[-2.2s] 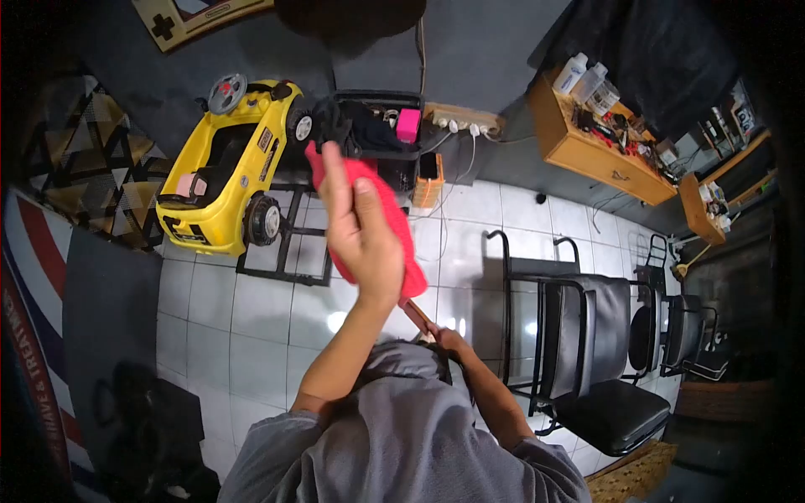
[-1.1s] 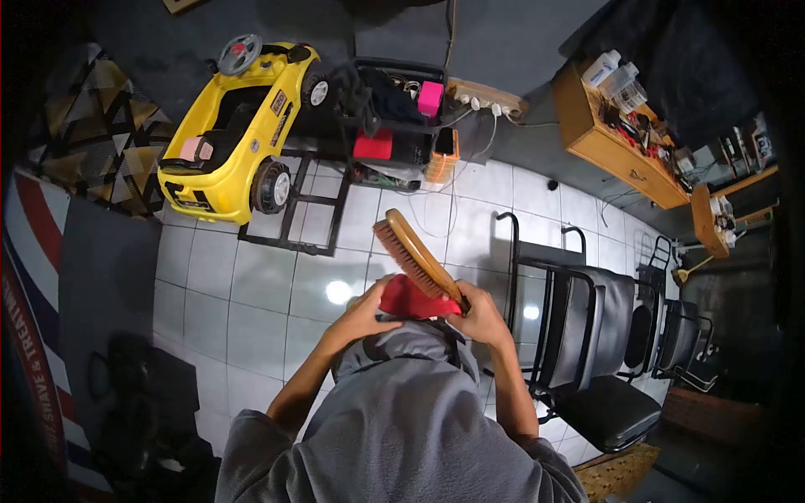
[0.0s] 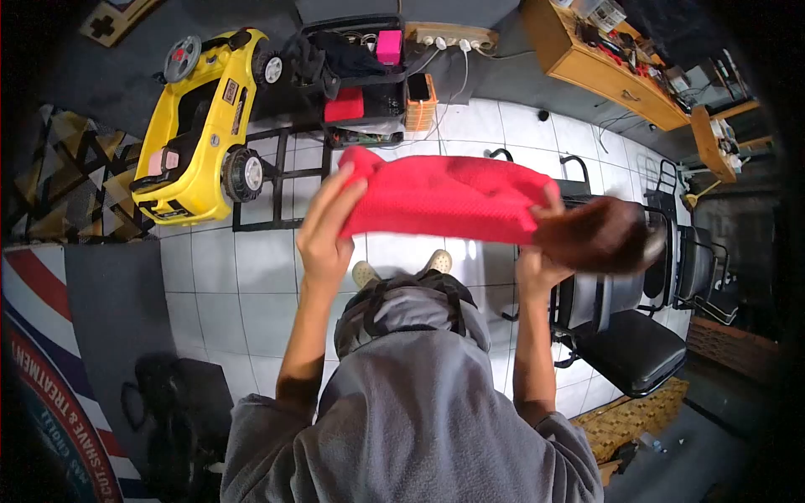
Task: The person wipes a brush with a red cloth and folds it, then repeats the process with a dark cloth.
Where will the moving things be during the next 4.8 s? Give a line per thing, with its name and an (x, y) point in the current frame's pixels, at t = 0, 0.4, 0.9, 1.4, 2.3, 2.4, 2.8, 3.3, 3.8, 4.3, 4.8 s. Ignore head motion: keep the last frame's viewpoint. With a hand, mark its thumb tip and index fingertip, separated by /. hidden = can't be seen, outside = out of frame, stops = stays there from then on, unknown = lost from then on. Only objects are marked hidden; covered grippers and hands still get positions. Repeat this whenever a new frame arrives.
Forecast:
red cloth: (443, 197) (389, 251) (410, 193) (401, 227) (404, 214) (413, 206) (396, 262) (367, 223) (392, 243) (486, 243) (422, 254)
wooden brush: (591, 235) (430, 232) (469, 215) (491, 154) (556, 187) (553, 243) (447, 231) (487, 230) (463, 260) (599, 277) (475, 268)
left hand: (340, 217)/(364, 180) (351, 270)/(359, 262) (359, 270)/(367, 250) (338, 210)/(357, 182) (336, 219)/(339, 182) (344, 239)/(349, 204) (356, 276)/(363, 268) (350, 235)/(353, 224) (390, 251)/(398, 233) (416, 273)/(416, 261) (414, 271)/(417, 244)
right hand: (527, 222)/(534, 200) (457, 266)/(457, 260) (477, 248)/(474, 247) (486, 212)/(480, 203) (502, 207)/(498, 192) (499, 216)/(499, 199) (465, 272)/(462, 261) (499, 229)/(467, 228) (447, 256)/(436, 232) (555, 225)/(575, 195) (464, 273)/(461, 247)

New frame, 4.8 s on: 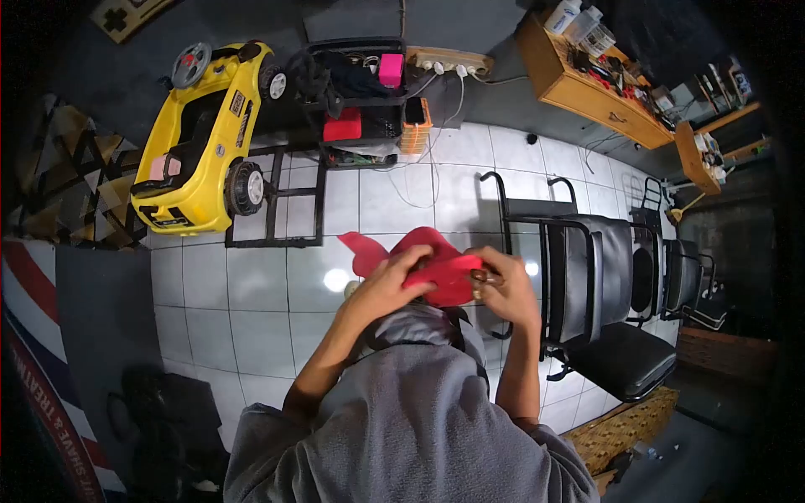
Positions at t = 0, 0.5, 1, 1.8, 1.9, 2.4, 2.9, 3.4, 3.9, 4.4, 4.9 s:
red cloth: (434, 265) (441, 230) (425, 267) (437, 246) (427, 244) (424, 236) (386, 238) (370, 238) (384, 232) (413, 246) (411, 254)
wooden brush: (484, 278) (514, 285) (484, 280) (441, 305) (446, 297) (490, 279) (488, 281) (507, 287) (507, 294) (512, 260) (529, 280)
left hand: (425, 282)/(428, 257) (371, 257)/(368, 257) (420, 264)/(423, 251) (414, 258)/(425, 252) (413, 255)/(423, 248) (410, 267)/(422, 260) (296, 205)/(297, 194) (267, 193)/(269, 183) (274, 204)/(274, 193) (323, 232)/(328, 221) (301, 222)/(305, 213)
right hand: (475, 282)/(472, 258) (525, 233)/(533, 220) (462, 261)/(464, 252) (427, 282)/(431, 261) (423, 285)/(427, 261) (444, 266)/(441, 238) (476, 276)/(475, 257) (478, 292)/(471, 276) (483, 280)/(479, 272) (501, 261)/(512, 253) (515, 282)/(505, 271)

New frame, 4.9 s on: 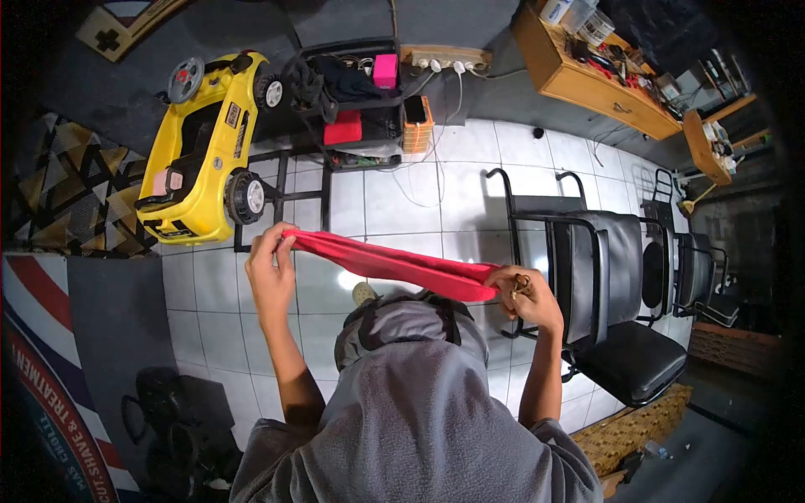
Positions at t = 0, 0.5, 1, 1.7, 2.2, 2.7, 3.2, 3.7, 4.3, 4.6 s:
red cloth: (392, 265) (406, 250) (401, 239) (391, 274) (395, 248) (406, 279) (410, 274) (405, 268) (396, 271) (395, 276)
wooden brush: (519, 289) (512, 260) (519, 256) (498, 273) (524, 272) (539, 287) (521, 292) (501, 292) (515, 303) (512, 301)
left hand: (286, 238)/(289, 229) (307, 248)/(309, 239) (309, 235)/(312, 228) (285, 250)/(292, 239) (282, 249)/(287, 242) (288, 257)/(290, 251) (289, 252)/(290, 244) (293, 252)/(296, 244) (287, 254)/(292, 243) (285, 255)/(290, 245)
right hand: (504, 291)/(493, 280) (501, 259)/(501, 244) (501, 248)/(509, 240) (493, 266)/(493, 258) (506, 260)/(508, 261) (526, 266)/(529, 265) (528, 269)/(524, 261) (525, 258)/(518, 260) (504, 284)/(504, 280) (501, 289)/(502, 286)

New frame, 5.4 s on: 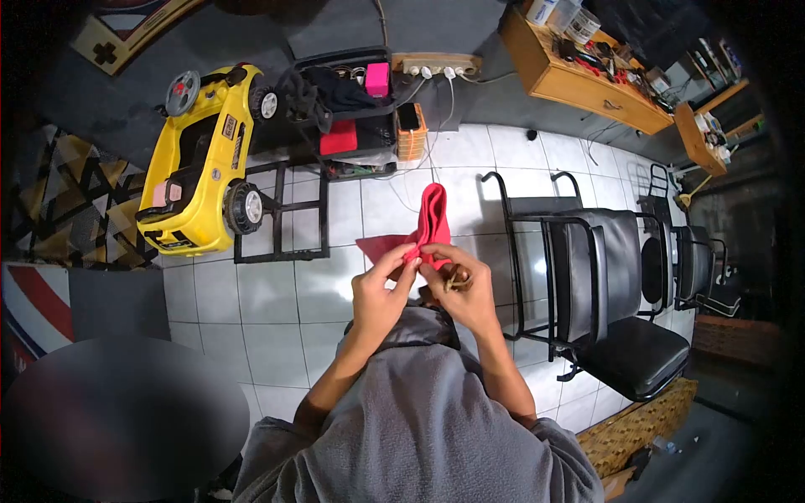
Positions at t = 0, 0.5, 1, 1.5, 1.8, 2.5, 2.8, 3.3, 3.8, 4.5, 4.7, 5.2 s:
red cloth: (429, 229) (439, 237) (398, 260) (416, 243) (450, 256) (426, 250) (434, 242) (387, 240) (386, 261) (424, 239) (423, 238) (424, 334)
wooden brush: (447, 283) (454, 282) (471, 260) (487, 262) (499, 268) (464, 275) (479, 290) (485, 315) (446, 287) (488, 248) (500, 270) (491, 325)
left hand: (409, 260)/(406, 244) (420, 276)/(426, 247) (360, 245)/(363, 232) (357, 231)/(363, 213) (441, 267)/(434, 208) (473, 214)/(469, 195) (428, 267)/(414, 211) (426, 247)/(410, 214) (420, 253)/(406, 220) (378, 239)/(379, 222) (372, 263)/(385, 246) (366, 385)/(396, 352)
right hand: (431, 269)/(431, 250) (434, 280)/(430, 261) (464, 265)/(461, 249) (473, 253)/(474, 237) (478, 254)/(482, 237) (457, 274)/(455, 271) (470, 263)/(470, 266) (466, 275)/(472, 265) (444, 284)/(442, 277) (473, 238)/(471, 220) (483, 271)/(483, 253) (479, 339)/(452, 311)

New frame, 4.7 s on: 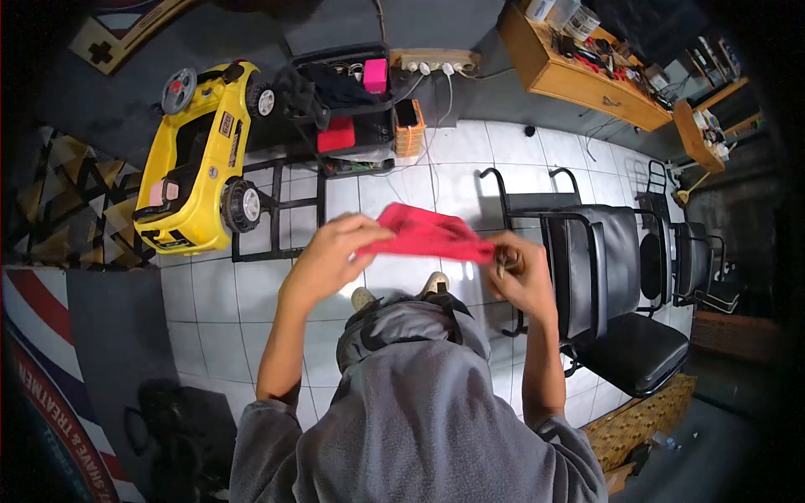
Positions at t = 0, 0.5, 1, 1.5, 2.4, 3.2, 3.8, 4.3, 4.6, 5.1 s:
red cloth: (425, 235) (426, 332) (426, 319) (407, 281) (379, 221) (324, 257) (355, 247) (380, 171) (363, 136) (332, 147)
wooden brush: (503, 267) (494, 322) (483, 308) (474, 295) (437, 286) (418, 291) (384, 237) (405, 174) (383, 137) (353, 170)
left hand: (374, 261)/(387, 243) (369, 385)/(399, 351) (381, 343)/(382, 330) (372, 281)/(366, 269) (331, 227)/(318, 202) (271, 257)/(318, 222) (334, 251)/(341, 251) (360, 177)/(360, 178) (345, 136)/(346, 136) (322, 144)/(317, 145)
right hand: (486, 268)/(486, 250) (482, 336)/(455, 309) (469, 329)/(459, 314) (455, 276)/(451, 269) (415, 291)/(408, 266) (378, 266)/(379, 264) (373, 233)/(373, 221) (396, 172)/(399, 167) (378, 137)/(380, 132) (347, 141)/(353, 143)

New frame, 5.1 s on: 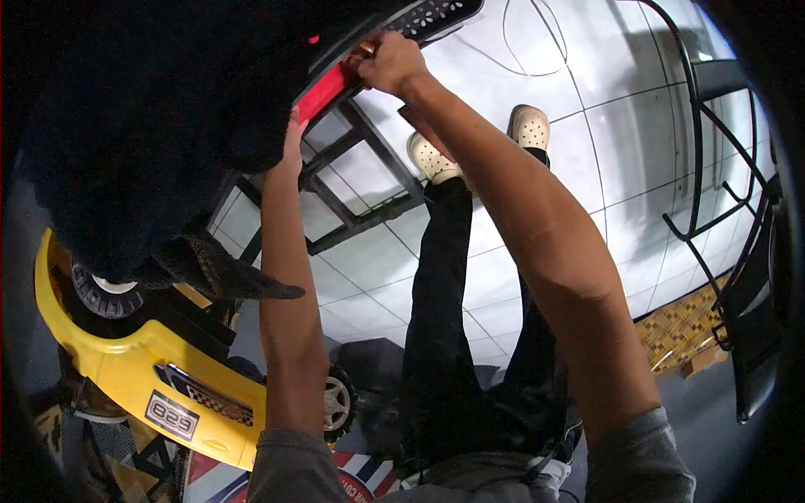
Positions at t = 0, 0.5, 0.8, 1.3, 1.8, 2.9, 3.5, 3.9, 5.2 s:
red cloth: (321, 93) (339, 84) (345, 79) (335, 87) (323, 96) stops
wooden brush: (421, 126) (471, 115) (425, 146) (442, 135) (471, 117) hidden hidden hidden outside
dark navy cloth: (157, 119) (157, 119) (157, 119) (157, 119) (157, 119) (126, 78) hidden hidden outside
left hand: (295, 106)/(283, 106) (299, 123)/(267, 114) (299, 118)/(267, 99) (319, 104)/(295, 84) (409, 165)/(386, 141) unknown
right hand: (347, 64)/(365, 50) (352, 72)/(373, 55) (348, 72)/(361, 64) (365, 68)/(370, 62) (448, 117)/(468, 115) unknown

